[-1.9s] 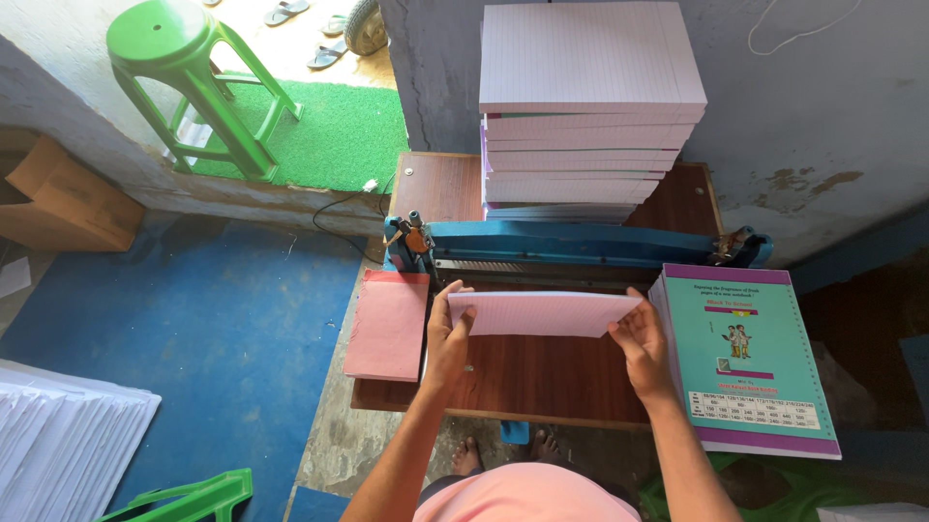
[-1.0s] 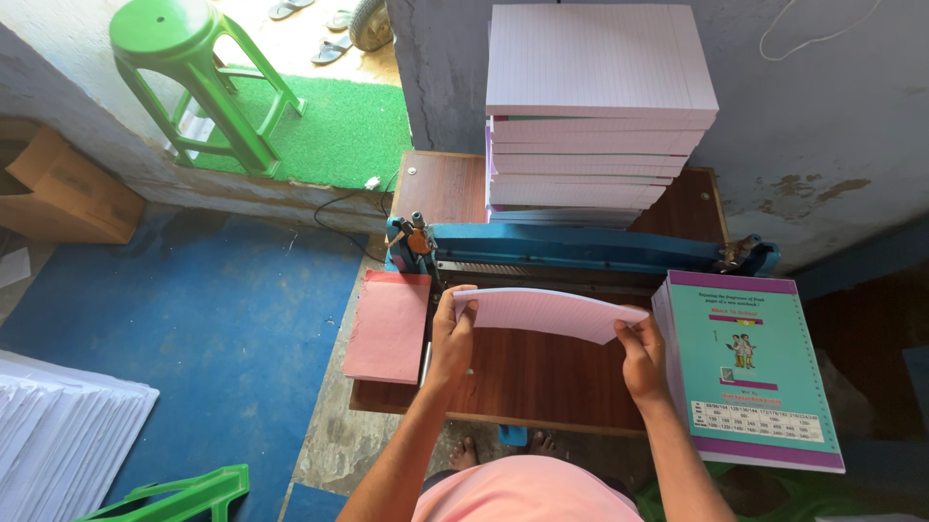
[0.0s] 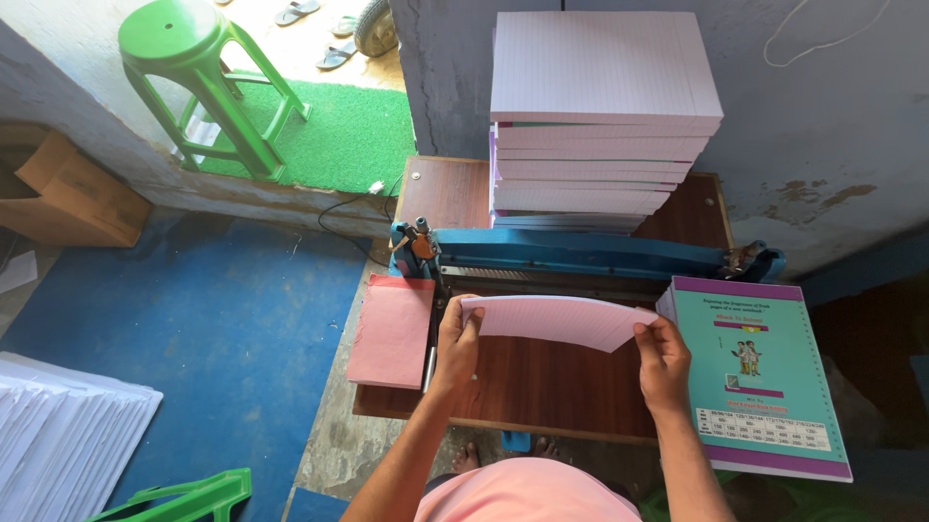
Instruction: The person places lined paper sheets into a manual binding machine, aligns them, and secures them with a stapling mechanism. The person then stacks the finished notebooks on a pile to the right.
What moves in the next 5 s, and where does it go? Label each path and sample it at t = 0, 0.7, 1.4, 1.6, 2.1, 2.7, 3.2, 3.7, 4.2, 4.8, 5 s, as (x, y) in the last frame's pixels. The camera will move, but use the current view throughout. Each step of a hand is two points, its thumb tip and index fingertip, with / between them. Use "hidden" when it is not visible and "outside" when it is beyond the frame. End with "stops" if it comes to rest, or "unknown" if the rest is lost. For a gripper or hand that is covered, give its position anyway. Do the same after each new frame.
lined paper bundle with teal cover: (557, 319) (558, 320) (553, 333) (547, 355) (544, 356) (549, 344) (544, 329) (536, 326) (520, 324) stops
left hand: (478, 310)/(483, 304) (478, 309)/(486, 306) (468, 335)/(482, 325) (463, 367)/(483, 357) (472, 385)/(487, 373) (473, 371)/(495, 355) (478, 347)/(492, 329) (480, 352)/(485, 350) (484, 355)/(493, 353) stops
right hand: (640, 327)/(637, 319) (649, 332)/(641, 325) (643, 353)/(637, 347) (634, 379)/(627, 374) (618, 376)/(614, 377) (617, 369)/(614, 367) (612, 346)/(605, 344) (603, 343)/(601, 338) (587, 342)/(585, 338) (579, 329)/(585, 315) (587, 319)/(585, 307)

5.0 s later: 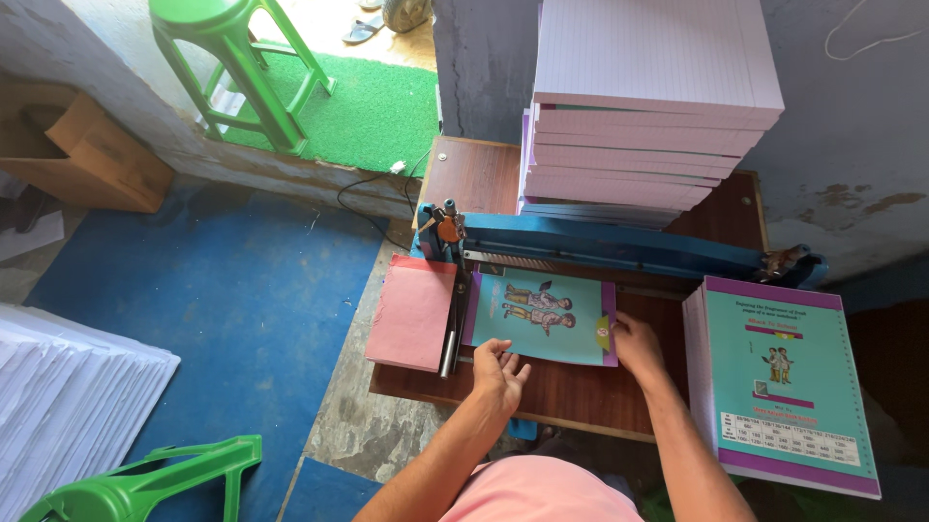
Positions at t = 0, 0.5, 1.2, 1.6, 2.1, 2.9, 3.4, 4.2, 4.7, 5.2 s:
lined paper bundle with teal cover: (540, 316) (542, 314) (539, 314) (540, 314) (542, 314) (543, 324) (552, 321) (569, 272) (684, 324) (792, 385)
left hand: (505, 339)/(504, 338) (507, 339)/(508, 336) (503, 340)/(507, 338) (504, 339)/(506, 341) (504, 338)/(506, 340) (543, 391)/(540, 360) (531, 358)/(546, 332) (522, 270)/(525, 264) (612, 305)/(616, 303) (715, 356)/(706, 336)
right hand: (607, 314)/(605, 301) (611, 311)/(609, 300) (611, 307)/(607, 302) (609, 309)/(607, 302) (612, 310)/(606, 303) (605, 337)/(630, 316) (621, 336)/(632, 314) (619, 290)/(615, 279) (740, 336)/(740, 325) (847, 403)/(855, 393)

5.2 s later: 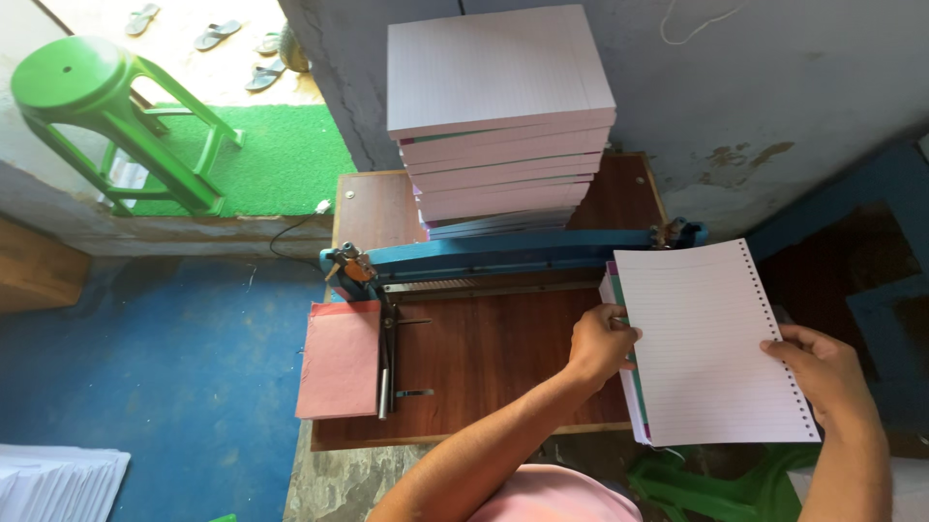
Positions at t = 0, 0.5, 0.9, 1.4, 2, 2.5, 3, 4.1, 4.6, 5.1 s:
lined paper bundle with teal cover: (708, 344) (703, 347) (698, 349) (695, 348) (697, 346) (682, 344) stops
left hand: (637, 333)/(628, 315) (631, 335)/(617, 313) (631, 336)/(627, 331) (648, 334)/(632, 326) (663, 343)/(636, 332) (571, 298)/(550, 285) (513, 289)/(508, 280) (506, 283)/(508, 279) (500, 128)/(517, 120) (504, 149)/(523, 137)
right hand: (765, 347)/(771, 336) (751, 349)/(756, 337) (746, 347)/(758, 337) (764, 313)/(738, 336) (755, 309)/(732, 333) (671, 228)/(687, 220) (544, 116)/(549, 101) (555, 111)/(558, 102) stops

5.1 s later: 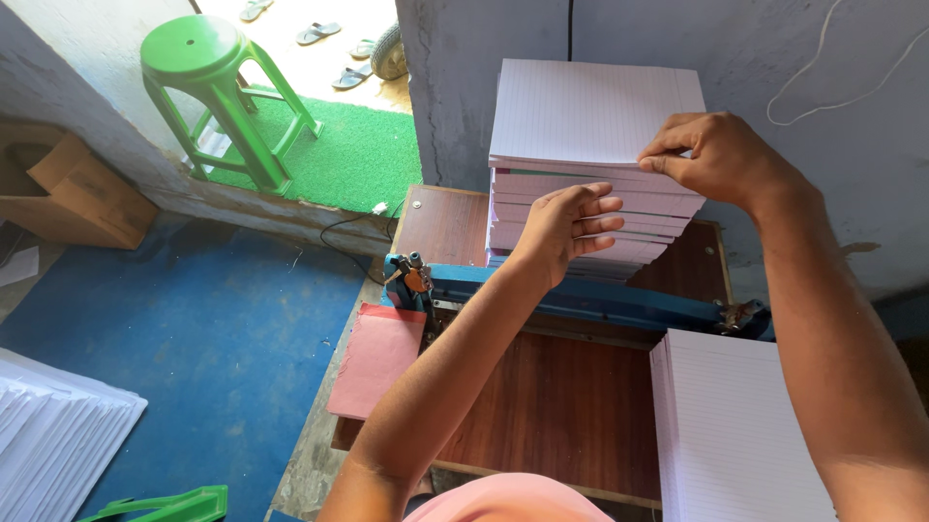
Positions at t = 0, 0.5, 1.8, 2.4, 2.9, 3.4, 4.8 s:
bundle of lined paper sheets: (597, 112) (600, 106) (580, 162) (541, 317) (525, 384) (524, 365) (510, 361)
left hand: (586, 196)/(606, 187) (587, 168)/(604, 165) (534, 214)/(552, 232) (487, 373)/(503, 383) (493, 414)/(502, 430) (494, 384)/(507, 395) (489, 390)/(492, 396)
right hand: (642, 166)/(644, 162) (648, 155)/(652, 154) (685, 222)/(672, 222) (610, 398)/(602, 386) (587, 433)/(582, 431) (581, 397)/(574, 395) (574, 392)/(585, 380)

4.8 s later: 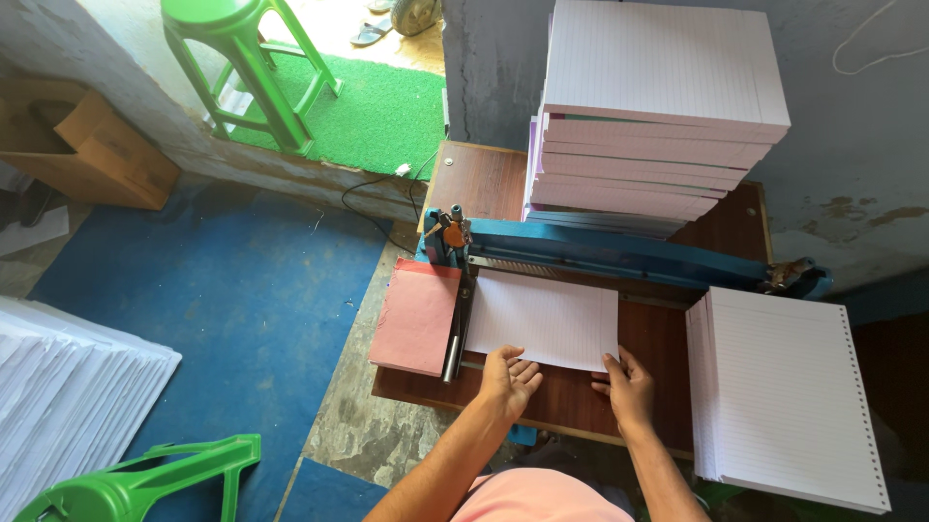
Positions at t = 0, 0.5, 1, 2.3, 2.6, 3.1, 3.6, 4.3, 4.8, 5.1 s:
bundle of lined paper sheets: (541, 319) (542, 320) (541, 320) (541, 320) (542, 320) (547, 332) (566, 322) (624, 306) (756, 373) (780, 403)
left hand: (519, 347)/(519, 354) (513, 355)/(522, 354) (513, 356)/(522, 353) (514, 346)/(522, 349) (512, 350)/(519, 354) (547, 396)/(551, 359) (556, 343)/(572, 331) (575, 282)/(576, 267) (680, 341)/(673, 317) (710, 365)/(698, 334)
right hand: (604, 350)/(614, 340) (606, 345)/(613, 336) (609, 345)/(611, 336) (607, 345)/(613, 339) (605, 346)/(601, 347) (607, 370)/(604, 372) (665, 353)/(628, 354) (676, 349)/(670, 339) (819, 408)/(813, 400) (840, 427)/(841, 423)

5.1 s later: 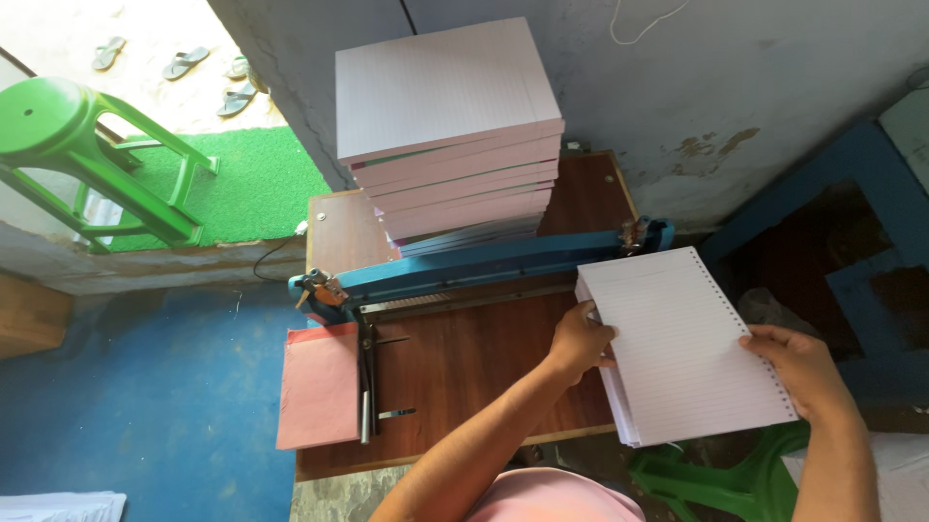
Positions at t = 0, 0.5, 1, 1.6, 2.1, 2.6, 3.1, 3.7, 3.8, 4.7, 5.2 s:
bundle of lined paper sheets: (682, 345) (676, 342) (672, 341) (669, 343) (671, 342) (657, 339) stops
left hand: (615, 331)/(601, 304) (612, 332)/(591, 301) (608, 324)/(590, 310) (645, 339)/(600, 326) (649, 345)/(616, 323) (545, 301)/(524, 290) (469, 273)/(453, 264) (475, 287)/(467, 276) (474, 288)/(466, 278) (468, 291)/(465, 280) (455, 166)/(467, 156)
right hand: (745, 344)/(747, 339) (729, 347)/(734, 336) (720, 343)/(730, 333) (705, 316)/(712, 301) (700, 324)/(714, 298) (671, 246)/(687, 228) (521, 140)/(523, 116) (515, 121)/(513, 115) (517, 121)/(515, 114) (525, 125)/(523, 110) (520, 110)/(524, 106)

